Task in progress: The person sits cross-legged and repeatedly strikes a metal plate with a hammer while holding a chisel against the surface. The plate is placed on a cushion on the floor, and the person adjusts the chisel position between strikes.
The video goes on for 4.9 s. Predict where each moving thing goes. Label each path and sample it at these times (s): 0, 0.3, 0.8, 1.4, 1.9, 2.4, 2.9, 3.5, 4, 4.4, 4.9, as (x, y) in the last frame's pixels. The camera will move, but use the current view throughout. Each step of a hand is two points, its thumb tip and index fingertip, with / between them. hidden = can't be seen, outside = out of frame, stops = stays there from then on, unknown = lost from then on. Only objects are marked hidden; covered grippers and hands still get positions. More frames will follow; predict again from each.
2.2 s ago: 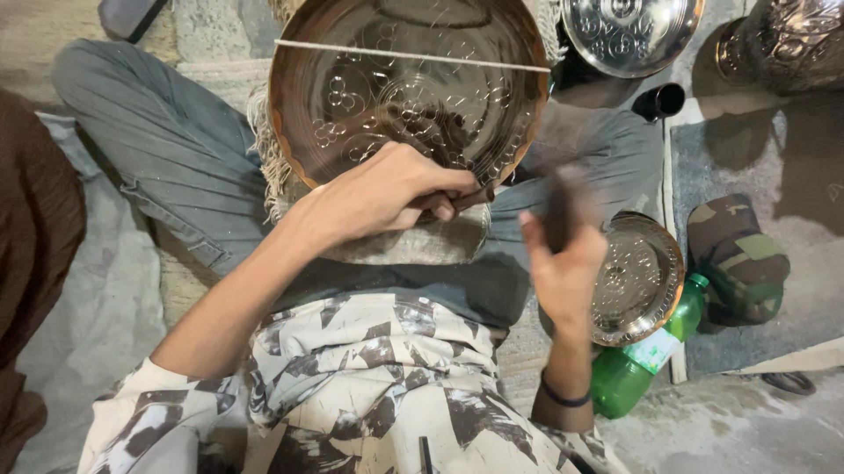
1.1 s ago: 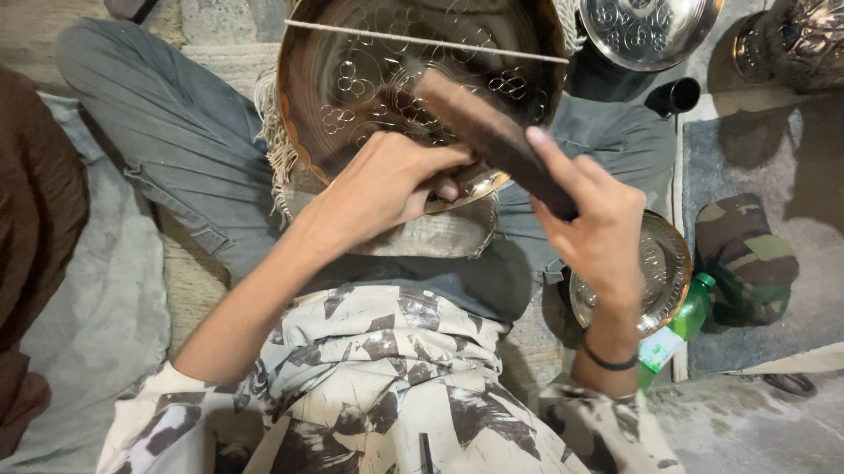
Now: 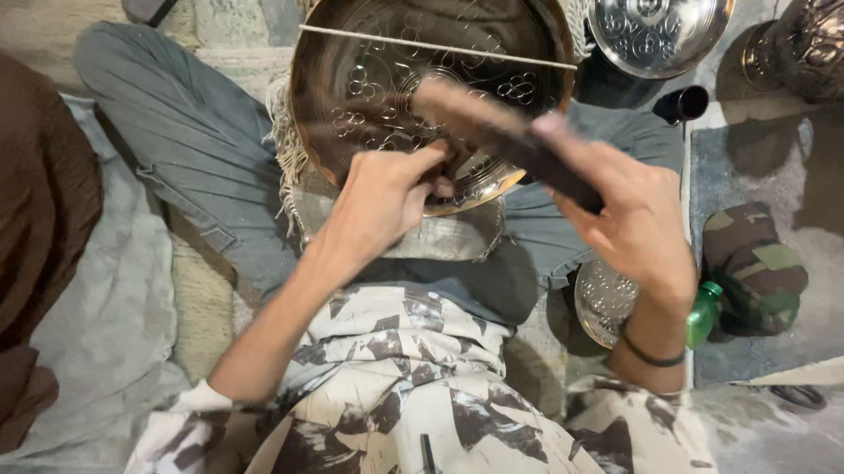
dark wooden mallet stick: (509, 141) (624, 132) (611, 173) (698, 172) (644, 109) (561, 67) (482, 134) (591, 108) (545, 147) (598, 191) (544, 181)
small metal chisel: (443, 163) (463, 169) (475, 193) (470, 186) (462, 177) (429, 157) (405, 168) (455, 161) (463, 175) (477, 198) (475, 187)
left hand: (426, 182)/(449, 152) (441, 184)/(471, 158) (421, 199)/(466, 180) (421, 199)/(475, 170) (424, 188)/(463, 159) (416, 177)/(432, 150) (414, 179)/(409, 161) (439, 176)/(465, 142) (437, 186)/(475, 157) (433, 202)/(492, 179) (431, 200)/(482, 177)
right hand: (547, 180)/(563, 103) (539, 211)/(584, 149) (545, 228)/(607, 165) (557, 211)/(641, 179) (555, 185)/(616, 123) (557, 181)/(520, 109) (576, 144)/(502, 84) (548, 203)/(656, 118) (557, 200)/(646, 121) (542, 242)/(625, 204) (535, 235)/(581, 189)

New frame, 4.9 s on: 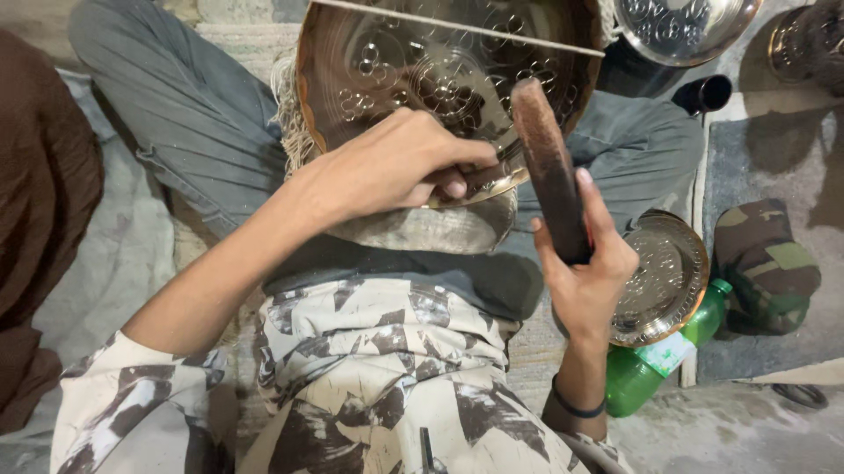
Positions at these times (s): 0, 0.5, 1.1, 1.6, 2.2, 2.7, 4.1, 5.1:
dark wooden mallet stick: (551, 171) (600, 158) (520, 120) (511, 37) (649, 121) (552, 145) (569, 172) (481, 116)
small metal chisel: (481, 175) (480, 180) (439, 145) (412, 151) (473, 149) (467, 145) (484, 175) (400, 142)
left hand: (435, 188)/(489, 165) (430, 190)/(483, 167) (420, 166)/(445, 129) (410, 171)/(416, 135) (458, 167)/(485, 135) (446, 159)/(476, 133) (430, 179)/(487, 160) (392, 161)/(400, 130)
right hand: (540, 225)/(589, 180) (539, 212)/(628, 157) (565, 165)/(571, 87) (594, 153)/(530, 66) (576, 210)/(677, 158) (561, 205)/(621, 131) (529, 224)/(583, 177) (562, 148)/(512, 85)

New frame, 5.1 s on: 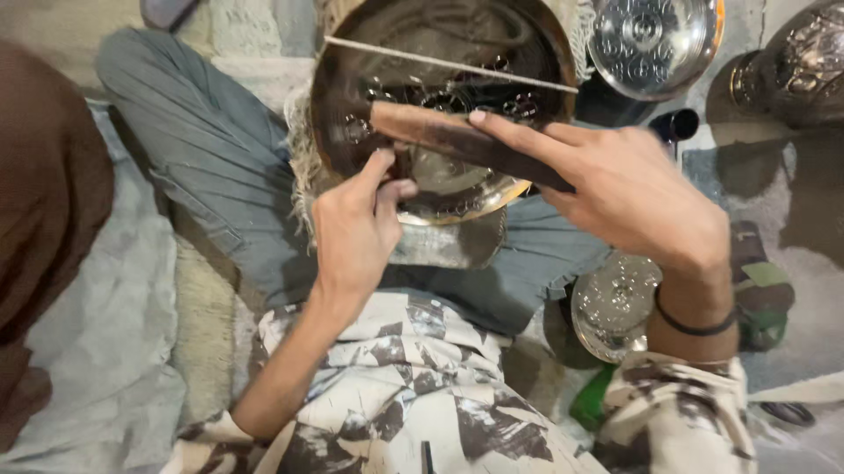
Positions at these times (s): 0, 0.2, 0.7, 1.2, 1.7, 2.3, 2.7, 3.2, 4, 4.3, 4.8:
dark wooden mallet stick: (472, 145) (454, 142) (637, 98) (623, 71) (652, 109) (639, 147) (524, 156) (588, 175) (611, 188) (551, 170) (538, 130)
small metal chisel: (394, 169) (383, 185) (316, 174) (246, 63) (224, 43) (458, 167) (449, 173) (483, 190) (490, 189) (484, 190) (456, 176)
white string: (451, 65) (451, 65) (451, 65) (441, 71) (515, 42) stops
left hand: (386, 187)/(395, 157) (387, 193)/(388, 167) (346, 182)/(335, 163) (279, 107)/(266, 58) (261, 89)/(248, 55) (448, 186)/(463, 154) (450, 189)/(459, 165) (458, 202)/(489, 179) (468, 204)/(492, 178) (446, 205)/(485, 181) (426, 205)/(460, 165)
right hand: (550, 176)/(501, 117) (551, 165)/(488, 94) (571, 171)/(613, 154) (570, 115)/(608, 56) (575, 141)/(629, 101) (579, 189)/(607, 156) (563, 168)/(586, 100) (578, 205)/(628, 155) (593, 207)/(675, 182) (565, 194)/(637, 151) (580, 161)/(578, 95)

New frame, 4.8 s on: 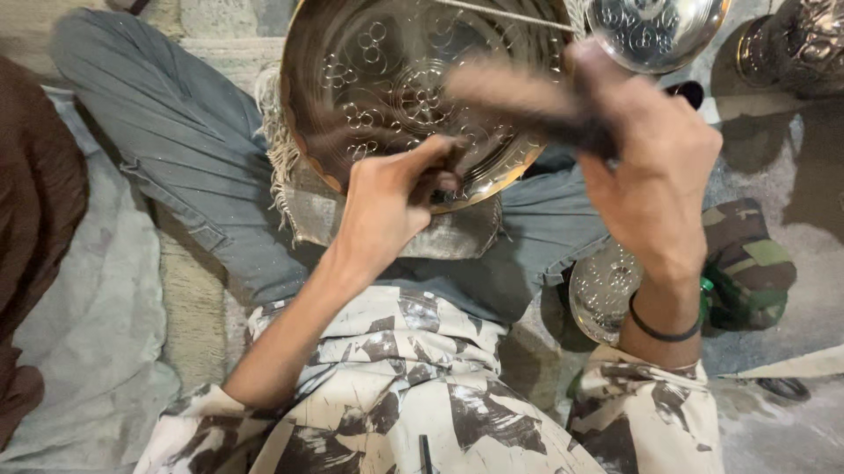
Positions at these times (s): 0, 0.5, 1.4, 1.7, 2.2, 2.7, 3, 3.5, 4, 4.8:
dark wooden mallet stick: (534, 108) (437, 61) (574, 148) (628, 174) (606, 189) (557, 175) (612, 137) (493, 68) (601, 64) (532, 205)
small metal chisel: (451, 158) (418, 156) (461, 167) (478, 183) (485, 175) (479, 171) (465, 165) (420, 153) (439, 155) (470, 189)
left hand: (421, 189)/(454, 146) (422, 179)/(421, 153) (441, 181)/(480, 151) (436, 194)/(481, 172) (450, 196)/(488, 165) (438, 193)/(488, 164) (437, 181)/(465, 156) (411, 180)/(420, 149) (411, 184)/(431, 138) (437, 200)/(476, 177)
right hand: (577, 139)/(575, 70) (550, 121)/(501, 41) (566, 173)/(604, 104) (564, 216)/(572, 157) (558, 226)/(607, 183) (579, 182)/(662, 140) (583, 163)/(611, 128) (560, 122)/(540, 62) (568, 140)/(563, 63) (540, 228)/(600, 168)

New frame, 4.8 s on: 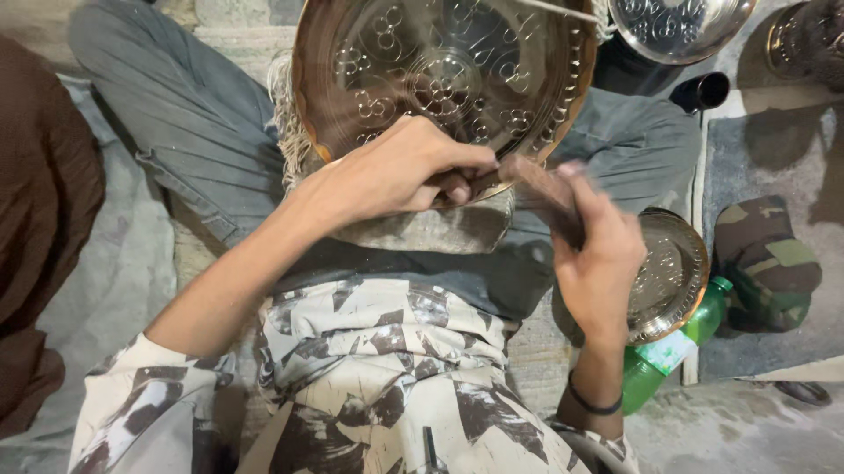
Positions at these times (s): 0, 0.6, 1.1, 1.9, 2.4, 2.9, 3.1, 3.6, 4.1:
dark wooden mallet stick: (546, 198) (534, 221) (671, 198) (523, 128) (480, 131) (652, 155) (664, 147) (693, 116) (536, 205)
small metal chisel: (483, 180) (484, 193) (486, 182) (436, 148) (400, 176) (467, 155) (475, 152) (478, 164) (481, 186)
left hand: (449, 192)/(490, 168) (433, 201)/(488, 186) (436, 195)/(493, 169) (427, 166)/(442, 140) (413, 169)/(411, 149) (453, 172)/(473, 140) (451, 168)/(479, 134) (435, 175)/(480, 146) (427, 196)/(478, 179)
right hand: (554, 221)/(617, 160) (540, 235)/(577, 194) (567, 203)/(655, 164) (588, 156)/(602, 100) (569, 137)/(550, 66) (579, 174)/(617, 160) (586, 187)/(618, 163) (577, 194)/(631, 148) (548, 236)/(586, 212)

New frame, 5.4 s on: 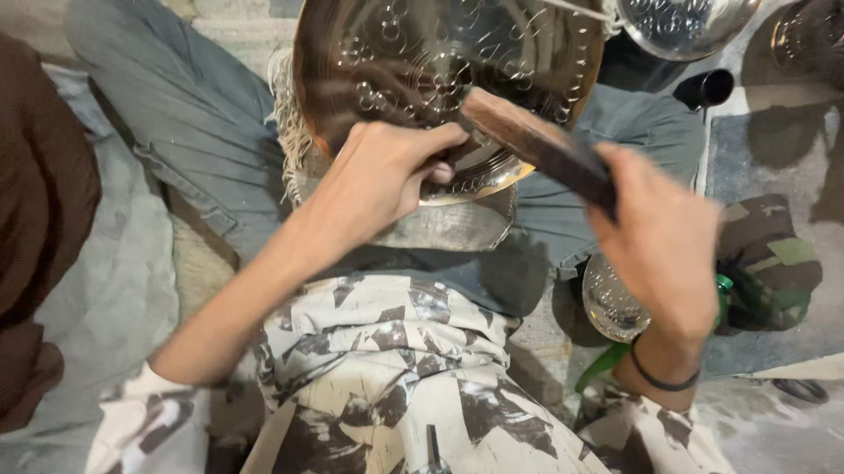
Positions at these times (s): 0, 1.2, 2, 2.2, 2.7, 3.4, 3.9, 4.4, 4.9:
dark wooden mallet stick: (543, 147) (587, 142) (665, 189) (608, 191) (662, 184) (537, 162) (510, 129) (477, 118) (650, 109)
small metal chisel: (452, 150) (463, 149) (479, 170) (477, 180) (479, 171) (457, 153) (435, 142) (409, 151) (278, 133)
left hand: (430, 166)/(458, 136) (433, 166)/(469, 134) (452, 185)/(479, 164) (445, 190)/(471, 171) (424, 183)/(490, 155) (412, 172)/(461, 148) (413, 160)/(442, 125) (401, 171)/(408, 135) (320, 139)/(306, 130)
right hand: (586, 186)/(625, 135) (562, 197)/(606, 124) (562, 223)/(665, 187) (539, 236)/(605, 188) (571, 225)/(681, 201) (579, 194)/(634, 127) (577, 171)/(572, 81) (576, 126)/(519, 56) (573, 171)/(608, 136)

